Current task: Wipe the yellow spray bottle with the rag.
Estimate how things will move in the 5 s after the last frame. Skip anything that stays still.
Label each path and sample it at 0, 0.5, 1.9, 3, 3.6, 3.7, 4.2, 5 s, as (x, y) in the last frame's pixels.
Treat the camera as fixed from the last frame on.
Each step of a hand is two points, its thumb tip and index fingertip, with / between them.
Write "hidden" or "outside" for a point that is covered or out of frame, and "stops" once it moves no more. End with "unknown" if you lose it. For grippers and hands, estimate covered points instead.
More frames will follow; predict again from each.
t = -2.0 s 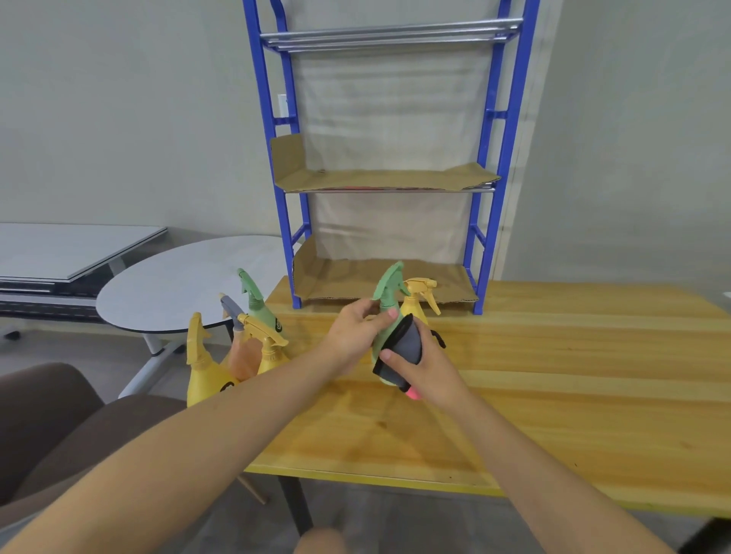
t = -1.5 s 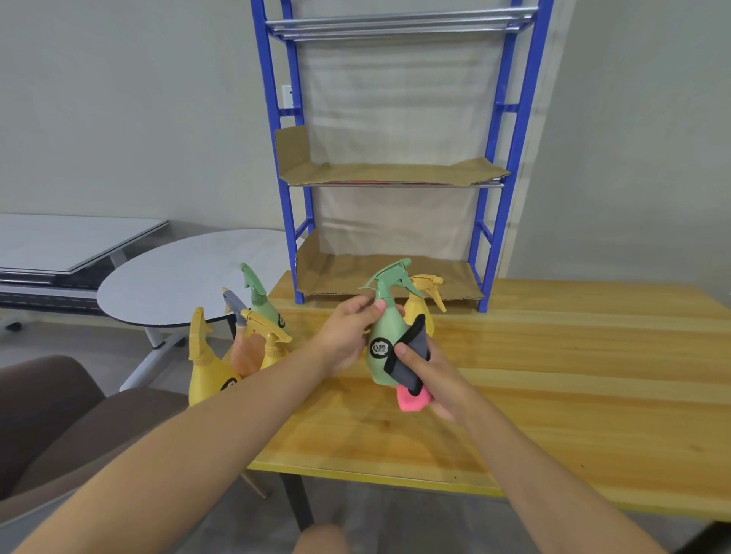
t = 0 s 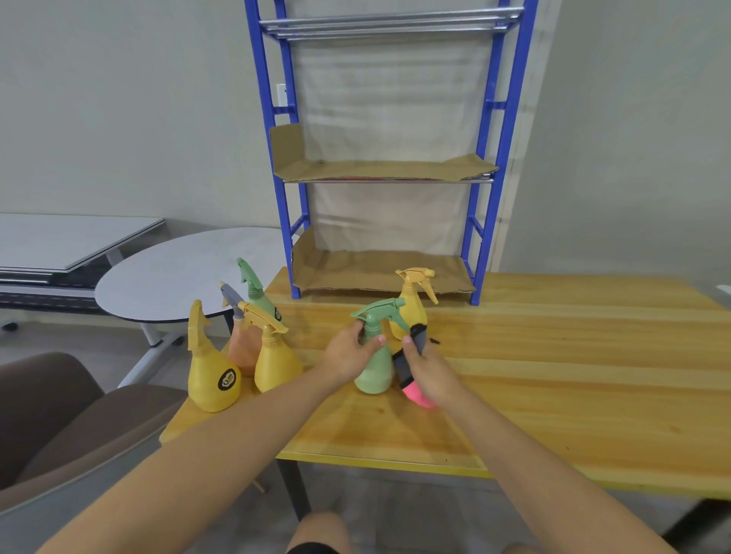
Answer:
pink and gray rag: (411, 368) (393, 343) (406, 370) (401, 378) (424, 356) (433, 352) (460, 345) (444, 339)
green spray bottle: (375, 354) (371, 365) (366, 385) (368, 353) (314, 323) stops
yellow spray bottle: (410, 305) (410, 305) (410, 305) (410, 305) (410, 305) (410, 305) (414, 301) (424, 336)
left hand: (384, 335)/(375, 333) (375, 340)/(365, 356) (377, 323)/(377, 313) (361, 308)/(354, 309) (317, 301)/(311, 297) (341, 293)/(332, 285) (417, 280)/(416, 277) (409, 292)/(441, 272)
right hand: (404, 343)/(403, 354) (388, 351)/(379, 343) (412, 365)/(400, 347) (401, 357)/(395, 358) (423, 339)/(417, 346) (433, 335)/(427, 342) (463, 329)/(455, 331) (442, 335)/(431, 327)

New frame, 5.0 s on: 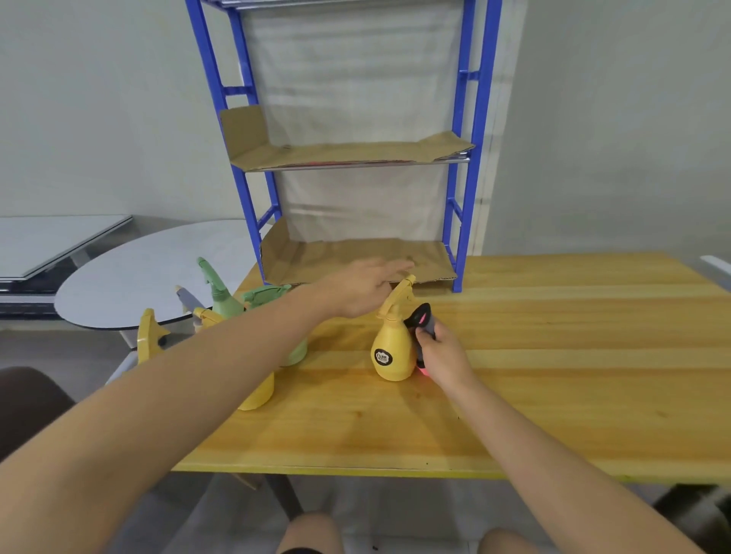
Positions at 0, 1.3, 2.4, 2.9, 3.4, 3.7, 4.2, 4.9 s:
pink and gray rag: (421, 334) (388, 334) (386, 372) (384, 380) (353, 363) (358, 385) (367, 382) (396, 348)
yellow spray bottle: (393, 338) (381, 329) (366, 362) (353, 362) (351, 359) (340, 362) (347, 349) (362, 317)
left hand: (381, 286)/(415, 263) (377, 299)/(372, 301) (382, 336)/(382, 313) (358, 316)/(333, 293) (357, 325)/(329, 326) (354, 326)/(340, 329) (358, 347)/(339, 335) (367, 309)/(362, 304)
right hand: (420, 329)/(408, 321) (369, 338)/(393, 297) (369, 385)/(383, 334) (374, 388)/(386, 340) (338, 361)/(351, 327) (340, 396)/(358, 341) (356, 383)/(366, 342) (392, 325)/(394, 329)

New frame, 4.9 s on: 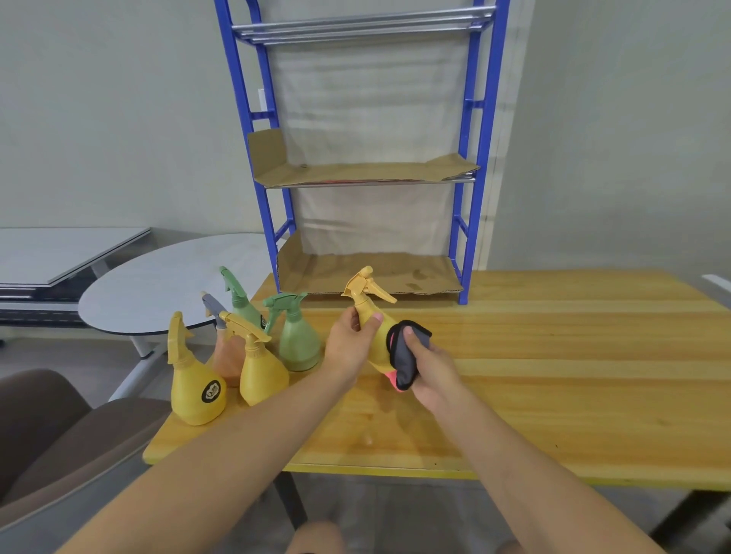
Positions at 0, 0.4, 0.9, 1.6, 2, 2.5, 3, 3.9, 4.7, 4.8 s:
pink and gray rag: (405, 354) (404, 347) (411, 354) (409, 335) (405, 321) (407, 321) (402, 324) (414, 354) (393, 355) (393, 353)
yellow spray bottle: (375, 323) (383, 307) (379, 305) (383, 307) (380, 305) (383, 313) (378, 320) (391, 347) (378, 318) (378, 316)
left hand: (380, 316)/(374, 311) (399, 311)/(384, 302) (392, 304)/(374, 286) (376, 291)/(386, 292) (389, 285)/(385, 293) (388, 283)/(397, 294) (386, 292)/(387, 292) (396, 313)/(387, 318) (377, 290)/(374, 295) (374, 289)/(370, 294)
right hand: (402, 332)/(404, 336) (412, 320)/(398, 328) (416, 329)/(416, 334) (398, 331)/(405, 304) (394, 318)/(402, 292) (404, 318)/(407, 292) (393, 337)/(399, 306) (399, 369)/(405, 328) (398, 338)/(413, 310) (403, 331)/(418, 312)

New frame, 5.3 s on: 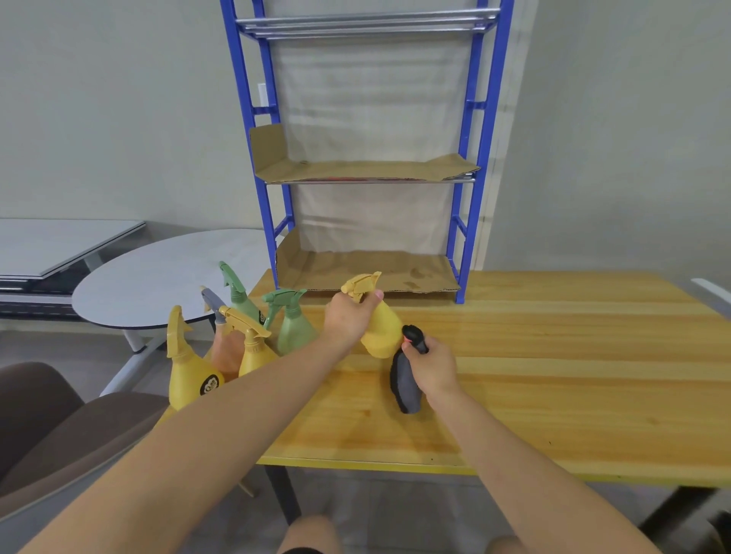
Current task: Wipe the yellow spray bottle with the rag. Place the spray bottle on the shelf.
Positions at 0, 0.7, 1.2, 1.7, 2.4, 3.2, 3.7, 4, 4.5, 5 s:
pink and gray rag: (407, 375) (420, 366) (437, 374) (480, 398) (539, 405) (593, 408) (609, 403) stops
green spray bottle: (294, 327) (294, 327) (294, 327) (294, 327) (294, 327) (294, 327) (294, 327) (294, 327) (296, 334) (315, 307)
yellow spray bottle: (378, 321) (381, 351) (381, 348) (381, 348) (381, 348) (381, 348) (381, 348) (381, 348) (375, 351) (371, 295)
left hand: (383, 291)/(372, 311) (398, 328)/(380, 310) (421, 361)/(416, 347) (474, 370)/(487, 356) (540, 386)/(545, 380) (573, 427)/(585, 417) (489, 372)/(494, 360) (375, 318)/(382, 306) (282, 302)/(284, 299) (304, 264)/(300, 267)
right hand: (408, 341)/(408, 332) (405, 384)/(413, 361) (456, 388)/(452, 379) (532, 394)/(504, 384) (572, 408)/(571, 387) (642, 436)/(611, 423) (518, 373)/(512, 371) (415, 330)/(408, 303) (375, 319)/(365, 314) (369, 258)/(374, 265)

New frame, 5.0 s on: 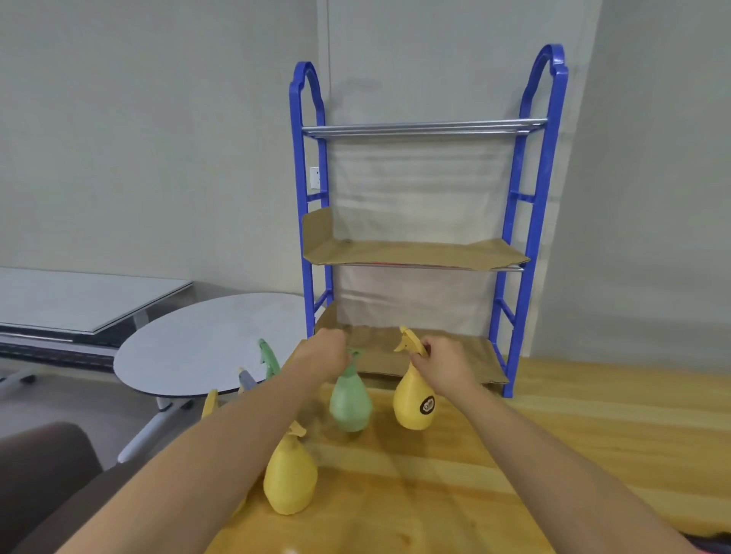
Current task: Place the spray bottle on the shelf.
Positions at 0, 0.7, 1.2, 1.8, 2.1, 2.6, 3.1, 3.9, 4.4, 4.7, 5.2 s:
green spray bottle: (351, 395) (349, 333) stops
yellow spray bottle: (413, 388) (391, 332) stops
yellow spray bottle: (214, 417) (214, 417) (214, 417) (182, 507) (198, 508) (359, 420) (432, 329) stops
yellow spray bottle: (290, 468) (290, 468) (290, 468) (288, 466) (308, 444) (430, 398) (470, 332) (452, 330) stops
pink spray bottle with gray nozzle: (248, 383) (248, 383) (248, 383) (248, 383) (248, 383) (248, 383) (248, 383) (248, 383) (248, 383) (248, 383) (233, 435)
green spray bottle: (271, 363) (271, 363) (271, 363) (271, 363) (271, 363) (271, 363) (271, 363) (271, 363) (271, 363) (271, 363) (274, 395)
left hand: (344, 349)/(340, 352) (344, 309)/(343, 300) (326, 325)/(325, 327) (222, 424)/(197, 440) (221, 429)/(213, 439) (357, 365)/(346, 374) (426, 307)/(422, 309) (397, 337)/(394, 334) (265, 363)/(260, 348) (264, 396)/(246, 368) (252, 390)/(249, 379)
right hand: (413, 349)/(418, 357) (393, 307)/(397, 315) (378, 333)/(376, 346) (272, 436)/(280, 433) (310, 403)/(323, 417) (436, 358)/(443, 367) (473, 304)/(479, 312) (440, 337)/(447, 345) (366, 360)/(369, 369) (314, 366)/(312, 375) (270, 366)/(277, 367)

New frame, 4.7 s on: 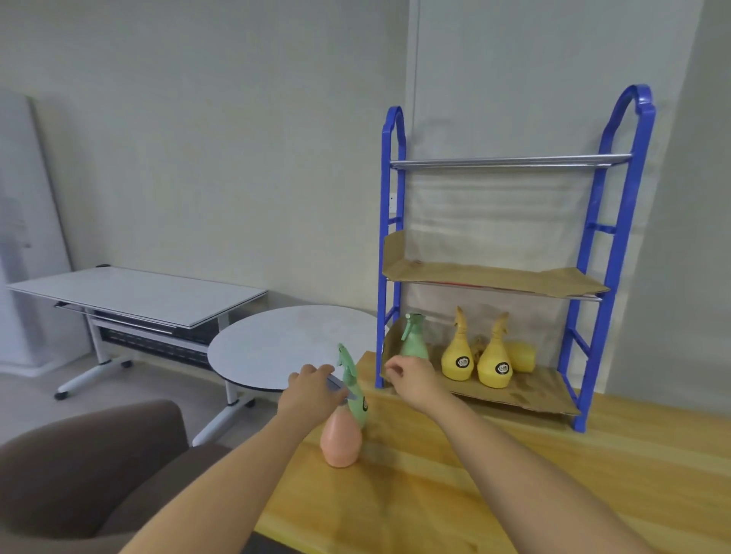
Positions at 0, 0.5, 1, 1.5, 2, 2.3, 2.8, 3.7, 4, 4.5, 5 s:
pink spray bottle with gray nozzle: (340, 428) (334, 428) (341, 391) (411, 246) (418, 249) stops
green spray bottle: (353, 394) (350, 395) (397, 348) (461, 240) (460, 250) stops
left hand: (347, 392)/(330, 366) (335, 386)/(332, 376) (347, 351)/(337, 361) (416, 212)/(404, 218) (422, 225)/(412, 219) (424, 247)/(409, 221) (420, 323)/(416, 326) (408, 308)/(411, 311) (409, 307)/(415, 308) (414, 316)/(418, 306) (435, 325)/(439, 316)
right hand: (392, 370)/(388, 378) (347, 367)/(354, 369) (404, 310)/(412, 318) (468, 203)/(473, 212) (455, 231)/(464, 227) (459, 241)/(474, 232) (453, 318)/(458, 322) (459, 320)/(462, 323) (464, 319)/(460, 321) (463, 319)/(456, 321) (483, 314)/(477, 310)

